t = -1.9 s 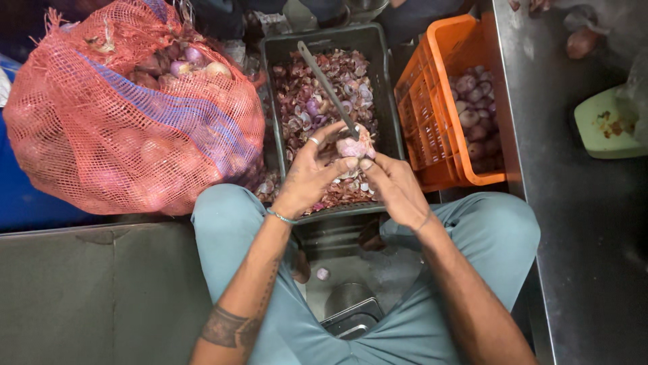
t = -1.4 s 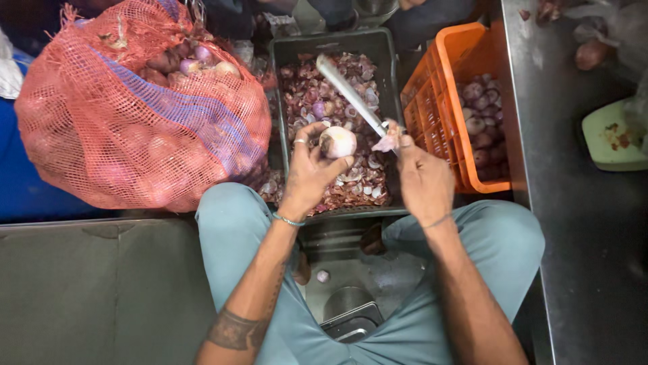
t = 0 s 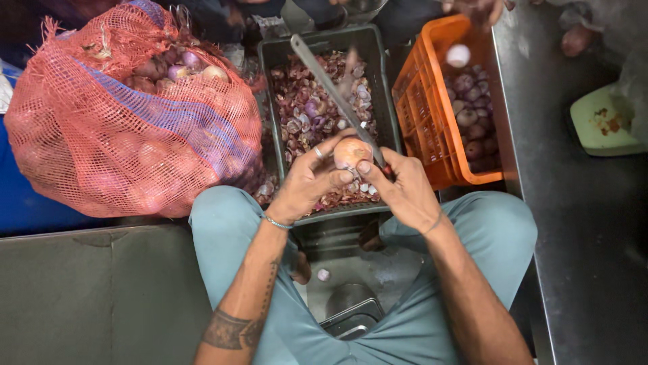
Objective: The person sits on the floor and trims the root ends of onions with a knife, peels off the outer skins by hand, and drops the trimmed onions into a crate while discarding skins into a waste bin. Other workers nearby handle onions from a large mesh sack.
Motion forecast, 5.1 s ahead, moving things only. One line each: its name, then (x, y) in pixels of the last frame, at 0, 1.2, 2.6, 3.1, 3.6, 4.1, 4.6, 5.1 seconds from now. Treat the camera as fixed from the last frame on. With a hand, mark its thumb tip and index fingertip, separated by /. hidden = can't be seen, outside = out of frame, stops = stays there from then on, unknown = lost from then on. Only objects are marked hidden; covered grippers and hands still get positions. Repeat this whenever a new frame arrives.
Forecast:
long knife with red and black handle: (341, 104) (360, 94) (331, 106) (331, 112) (356, 97) (336, 111) (362, 95) (379, 87)
medium red onion: (352, 155) (339, 140) (346, 144) (335, 138) (342, 136) (342, 136) (339, 140) (349, 157)
left hand: (349, 176)/(353, 134) (345, 160)/(328, 124) (346, 149)/(350, 133) (345, 153)/(336, 121) (351, 154)/(340, 120) (350, 155)/(338, 119) (340, 152)/(331, 127) (346, 165)/(356, 145)
right hand: (360, 165)/(364, 165) (395, 140)/(397, 168) (371, 158)/(378, 164) (373, 163)/(377, 169) (387, 161)/(385, 169) (377, 160)/(384, 169) (383, 151)/(380, 157) (379, 153)/(387, 157)

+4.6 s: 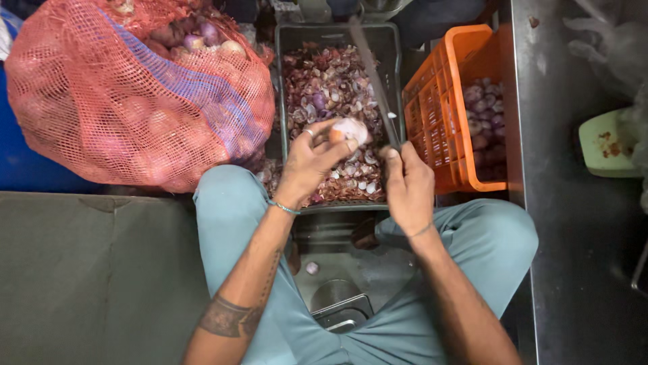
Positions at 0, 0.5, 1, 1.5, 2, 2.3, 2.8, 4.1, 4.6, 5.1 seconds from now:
long knife with red and black handle: (378, 91) (395, 85) (407, 86) (351, 108) (366, 94) (351, 104) (368, 83) (374, 87) (353, 95) (341, 105)
medium red onion: (348, 134) (356, 151) (353, 149) (358, 159) (364, 154) (357, 148) (361, 151) (332, 128) (355, 143) (358, 153)
left hand: (349, 145)/(341, 120) (354, 159)/(363, 140) (352, 166)/(347, 134) (355, 178)/(359, 145) (350, 157)/(353, 136) (359, 170)/(355, 134) (360, 164)/(361, 133) (320, 127)/(337, 118) (338, 136)/(357, 126) (342, 142)/(365, 138)
right hand: (392, 149)/(387, 155) (387, 151)/(394, 156) (408, 144)/(419, 151) (376, 169)/(374, 152) (381, 163)/(380, 147) (366, 168)/(377, 146) (380, 155)/(377, 136) (387, 137)/(397, 126) (355, 170)/(388, 169) (352, 175)/(386, 168)

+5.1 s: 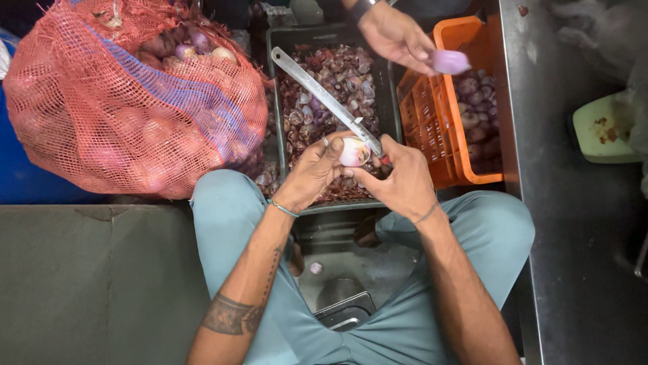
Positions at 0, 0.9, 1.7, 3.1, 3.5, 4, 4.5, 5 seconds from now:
long knife with red and black handle: (333, 105) (349, 97) (348, 96) (342, 94) (374, 136) (369, 163) (365, 182) (394, 156)
medium red onion: (353, 152) (357, 140) (357, 142) (352, 137) (311, 133) (380, 132) hidden hidden
left hand: (336, 141)/(360, 136) (349, 152)/(353, 123) (356, 163)/(350, 126) (360, 157)/(341, 131) (321, 143)/(298, 129) (384, 157)/(363, 126) (420, 133)/(422, 119) (334, 202)/(316, 193)
right hand: (347, 174)/(381, 165) (361, 158)/(370, 158) (361, 153)/(374, 159) (368, 147)/(364, 176) (393, 134)/(390, 179) (356, 174)/(367, 190) (391, 204)/(392, 204) (420, 179)/(426, 188)

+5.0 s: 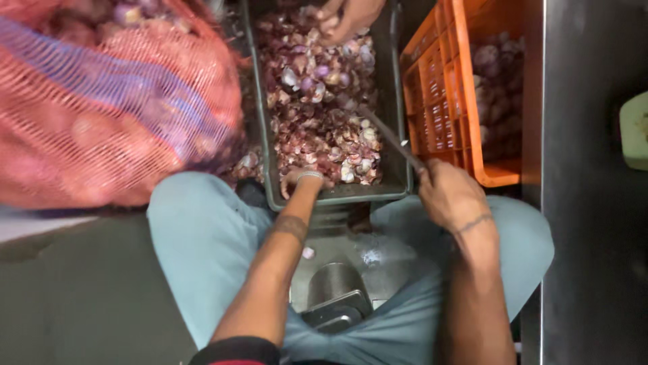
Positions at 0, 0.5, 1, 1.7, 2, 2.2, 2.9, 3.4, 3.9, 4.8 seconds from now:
long knife with red and black handle: (393, 140) (395, 149) (396, 145) (395, 148) (393, 150) (388, 151) (386, 148) (388, 140) (381, 133) (377, 136)
left hand: (327, 183)/(308, 172) (327, 110)/(305, 99) (345, 181)/(323, 169) (316, 147)/(314, 142) (326, 170)/(321, 168) (321, 173)/(314, 169) (331, 188)/(321, 189) (330, 183)/(321, 186) (336, 180)/(324, 171) (327, 136)/(306, 123)
right hand: (421, 168)/(428, 177) (428, 179)/(433, 190) (433, 182)/(433, 194) (431, 183)/(432, 199) (428, 184)/(431, 198) (426, 185)/(429, 200) (425, 184)/(427, 199) (424, 176)/(423, 192) (419, 171)/(416, 183) (419, 175)/(419, 184)

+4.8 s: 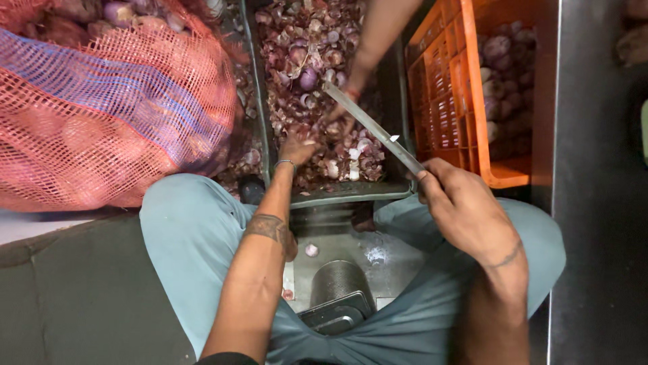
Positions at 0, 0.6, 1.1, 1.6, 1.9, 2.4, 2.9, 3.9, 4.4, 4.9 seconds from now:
long knife with red and black handle: (380, 134) (379, 138) (379, 142) (377, 134) (379, 126) (384, 118) (376, 139) (362, 124) (355, 122) (341, 74)
small red onion: hidden hidden hidden hidden hidden hidden hidden (334, 155) (314, 143) (341, 119)
left hand: (330, 132)/(310, 118) (325, 145)/(325, 153) (314, 163)/(313, 163) (320, 177)/(318, 171) (334, 141)/(344, 134) (327, 130)/(332, 112) (363, 165)/(352, 156) (343, 154)/(346, 147) (324, 114)/(335, 125) (321, 96)/(353, 102)
right hand: (423, 175)/(422, 184) (424, 178)/(425, 194) (422, 183)/(427, 199) (421, 177)/(427, 193) (421, 167)/(420, 180) (421, 159)/(414, 165) (419, 181)/(423, 194) (408, 159)/(401, 162) (399, 149)/(392, 155) (357, 153)/(386, 153)

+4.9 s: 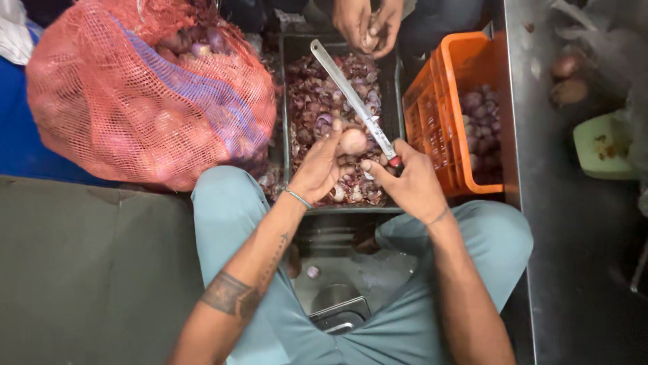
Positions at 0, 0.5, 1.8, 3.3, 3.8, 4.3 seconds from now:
long knife with red and black handle: (356, 103) (371, 92) (367, 90) (360, 87) (366, 87) (381, 87)
small red onion: (352, 142) (379, 145) (359, 130) (373, 137) (372, 145) (357, 126)
left hand: (338, 122)/(362, 130) (369, 154)/(385, 130) (367, 145)/(354, 118) (370, 150)/(372, 122) (359, 138)/(371, 129) (354, 144)/(344, 109)
right hand: (366, 166)/(389, 168) (373, 166)/(396, 162) (390, 142)/(371, 156) (385, 142)/(376, 170) (392, 138)/(388, 168) (407, 130)/(415, 150)

